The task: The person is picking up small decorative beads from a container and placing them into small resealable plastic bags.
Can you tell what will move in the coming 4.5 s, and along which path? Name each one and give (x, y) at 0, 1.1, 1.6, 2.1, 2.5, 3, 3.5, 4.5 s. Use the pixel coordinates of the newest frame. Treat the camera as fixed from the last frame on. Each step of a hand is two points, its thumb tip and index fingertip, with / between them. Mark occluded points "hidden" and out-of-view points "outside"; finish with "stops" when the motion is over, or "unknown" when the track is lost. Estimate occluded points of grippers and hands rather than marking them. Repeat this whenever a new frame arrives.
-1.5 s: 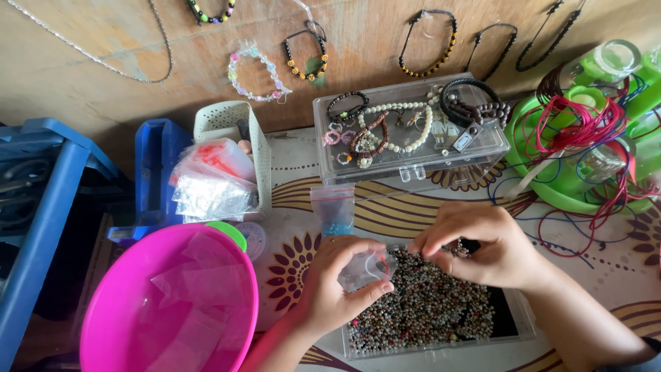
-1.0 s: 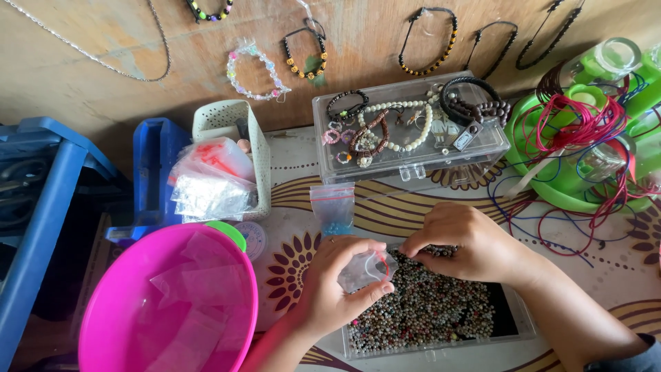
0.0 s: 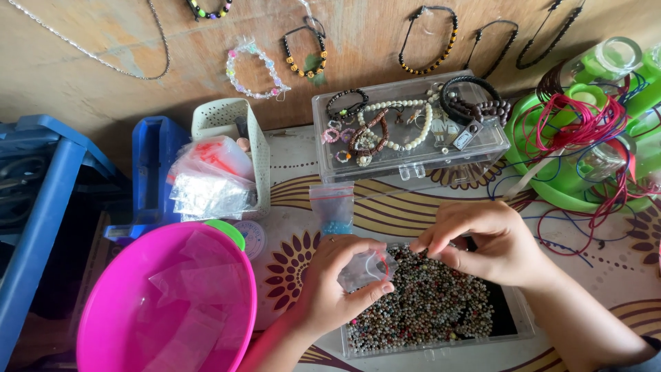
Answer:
small clear zip bag with red seal: (366, 269) (366, 268) (362, 266) (365, 268) (362, 268) (360, 260) (358, 261) (342, 242)
small dark tweezers: (415, 246) (415, 244) (425, 236) (436, 229) (445, 223) (430, 228) (424, 234) (437, 250)
left hand: (392, 287)/(382, 249) (393, 286)/(381, 247) (389, 282)/(379, 245) (392, 285)/(380, 246) (391, 282)/(380, 245) (388, 274)/(378, 236) (390, 274)/(378, 239) (366, 244)/(353, 212)
right hand: (439, 258)/(435, 255) (440, 256)/(433, 252) (436, 255)/(419, 246) (435, 258)/(421, 249) (450, 234)/(452, 220) (430, 238)/(426, 224) (422, 246)/(416, 233) (443, 250)/(433, 255)

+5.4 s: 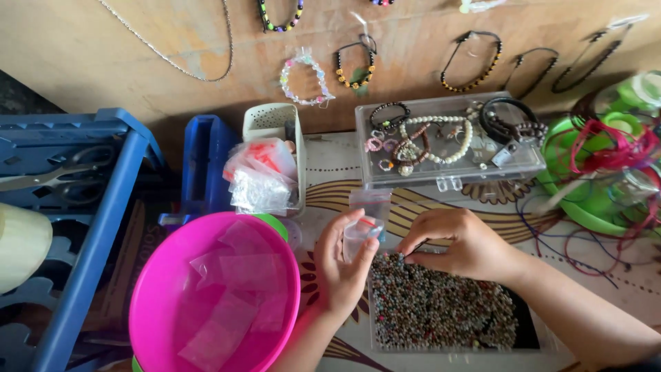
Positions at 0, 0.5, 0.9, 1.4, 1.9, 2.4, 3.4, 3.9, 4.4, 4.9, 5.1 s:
small dark tweezers: (415, 249) (412, 247) (410, 246) (407, 244) (416, 233) (411, 236) (401, 241) hidden hidden hidden hidden
left hand: (378, 239)/(361, 211) (382, 241)/(364, 214) (383, 239)/(369, 213) (385, 241)/(370, 213) (377, 238)/(371, 212) (376, 235)/(368, 208) (385, 243)/(378, 216) (364, 237)/(365, 210) (365, 235)/(366, 209) stops
right hand: (415, 263)/(405, 255) (398, 260)/(392, 257) (397, 258)/(391, 257) (421, 253)/(415, 239) (425, 247)/(430, 233) (394, 252)/(389, 252) (421, 246)/(421, 238) (402, 263)/(399, 259) (391, 266)/(384, 258) (397, 260)/(391, 257) (393, 265)/(387, 257)

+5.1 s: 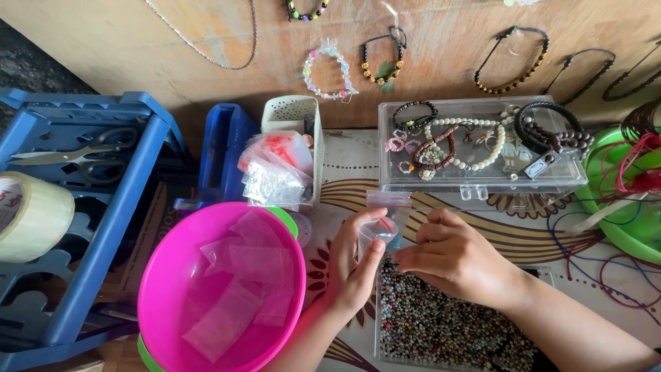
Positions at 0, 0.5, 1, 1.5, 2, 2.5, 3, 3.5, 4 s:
small clear zip bag with red seal: (376, 230) (376, 232) (389, 258) (396, 250) (400, 251) (402, 252) (405, 273) (403, 256) (405, 260)
small dark tweezers: hidden hidden (456, 251) hidden hidden hidden (449, 300) hidden hidden
left hand: (382, 241)/(383, 212) (383, 242)/(385, 213) (400, 272)/(405, 237) (405, 264)/(407, 229) (410, 263)/(411, 232) (414, 265)/(413, 232) (428, 295)/(427, 254) (415, 272)/(417, 237) (416, 274)/(420, 240)
right hand: (406, 274)/(400, 265) (413, 277)/(411, 277) (464, 266)/(467, 257) (448, 338)/(440, 335) (431, 330)/(425, 324) (436, 335)/(429, 330) (459, 298)/(452, 293) (443, 332)/(436, 325) (437, 334)/(430, 328)

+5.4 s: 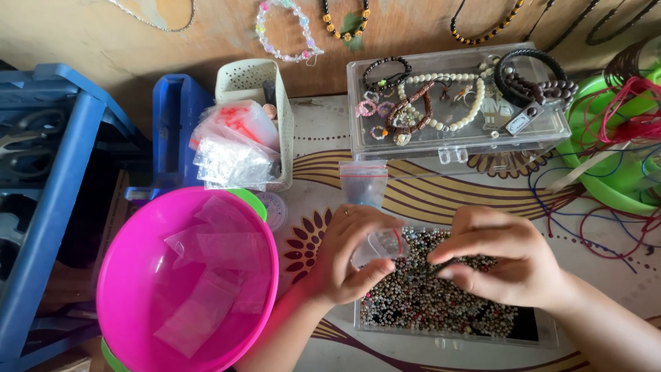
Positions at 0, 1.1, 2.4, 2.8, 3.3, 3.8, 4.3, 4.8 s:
small clear zip bag with red seal: (380, 247) (384, 260) (380, 243) (380, 243) (390, 258) (374, 240) stops
small dark tweezers: (436, 267) (431, 253) hidden hidden (425, 250) hidden hidden hidden
left hand: (396, 263)/(402, 224) (402, 286)/(409, 241) (390, 259)/(399, 222) (389, 261)/(400, 222) (401, 282)/(412, 240) (381, 260)/(391, 215) stops
right hand: (447, 277)/(435, 261) (443, 264)/(435, 248) (416, 297)/(407, 291) (414, 296)/(408, 291) (440, 261)/(432, 243) (415, 312)/(407, 306) stops

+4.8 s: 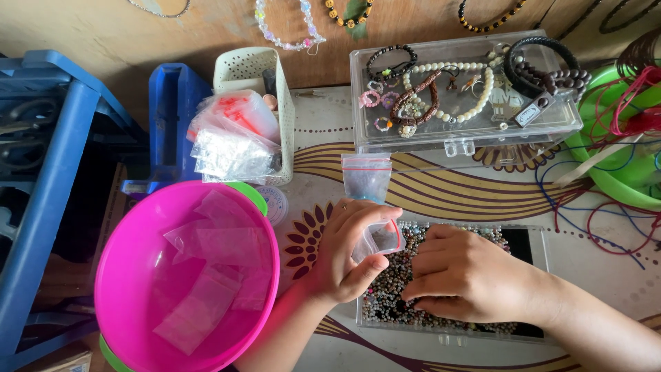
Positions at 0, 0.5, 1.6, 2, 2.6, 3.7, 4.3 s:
small clear zip bag with red seal: (379, 239) (380, 240) (391, 248) (394, 248) (405, 264) (395, 246) (362, 218)
small dark tweezers: hidden hidden (446, 272) (446, 267) (446, 258) (459, 269) hidden
left hand: (387, 259)/(398, 213) (390, 260)/(400, 214) (401, 273)/(409, 222) (408, 272)/(409, 222) (431, 299)/(425, 234) (419, 278)/(412, 214) (375, 230)/(374, 192)
right hand: (420, 306)/(411, 300) (421, 306)/(411, 299) (451, 282)/(441, 271) (448, 281)/(439, 274) (462, 275)/(457, 257) (473, 275)/(464, 266) (427, 297)/(419, 287)

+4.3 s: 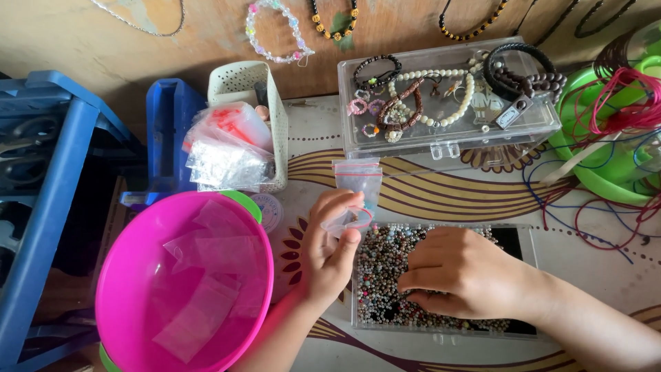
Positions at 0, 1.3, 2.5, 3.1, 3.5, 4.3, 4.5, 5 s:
small clear zip bag with red seal: (348, 220) (363, 233) (371, 238) (370, 244) (370, 245) (362, 234) stops
left hand: (360, 231)/(359, 195) (384, 249)/(382, 210) (384, 256)/(388, 217) (386, 270)/(389, 210) (387, 274)/(389, 212) (373, 257)/(383, 207) (373, 257)/(383, 206) (378, 259)/(386, 209)
right hand: (414, 296)/(405, 286) (401, 298)/(392, 293) (399, 307)/(392, 298) (400, 299)/(388, 289) (413, 307)/(405, 303) (392, 306)/(386, 299) stops

